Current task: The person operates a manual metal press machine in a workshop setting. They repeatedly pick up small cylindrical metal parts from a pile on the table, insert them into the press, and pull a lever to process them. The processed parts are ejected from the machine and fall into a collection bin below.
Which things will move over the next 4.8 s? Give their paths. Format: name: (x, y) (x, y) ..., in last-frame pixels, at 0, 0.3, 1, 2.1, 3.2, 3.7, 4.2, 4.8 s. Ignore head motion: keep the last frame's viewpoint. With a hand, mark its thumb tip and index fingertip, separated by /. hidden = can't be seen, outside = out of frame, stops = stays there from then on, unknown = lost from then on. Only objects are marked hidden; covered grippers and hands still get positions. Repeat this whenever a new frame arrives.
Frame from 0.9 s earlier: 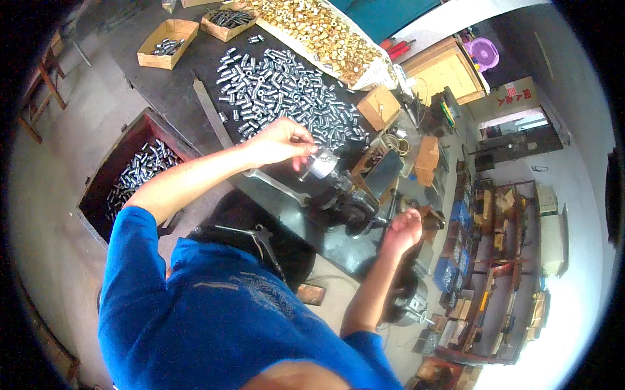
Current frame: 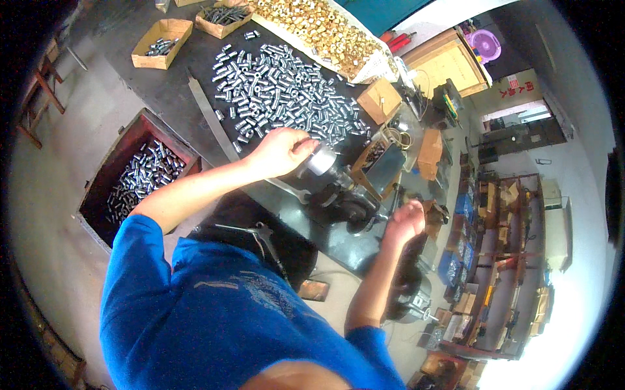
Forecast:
machine crank handle: (387, 217) (381, 210) (385, 208) (384, 221) (364, 228) (363, 228) (363, 231) (376, 235)
small cylindrical metal part: (316, 147) (316, 146) (317, 143) (301, 138) hidden hidden hidden hidden
small cylindrical metal part: hidden hidden hidden hidden hidden (251, 123) (312, 148) (312, 150)
left hand: (315, 144)/(301, 153) (317, 145)/(306, 151) (317, 143)/(305, 149) (305, 134)/(293, 148) (215, 120)/(206, 116) (249, 133)/(253, 125) (307, 149)/(311, 145) (307, 152)/(311, 147)
right hand: (417, 206)/(411, 203) (391, 199)/(385, 197) (408, 197)/(402, 194) (418, 223)/(413, 219) (374, 222)/(374, 220) (374, 224)/(373, 221) (375, 226)/(373, 224) (410, 231)/(403, 231)

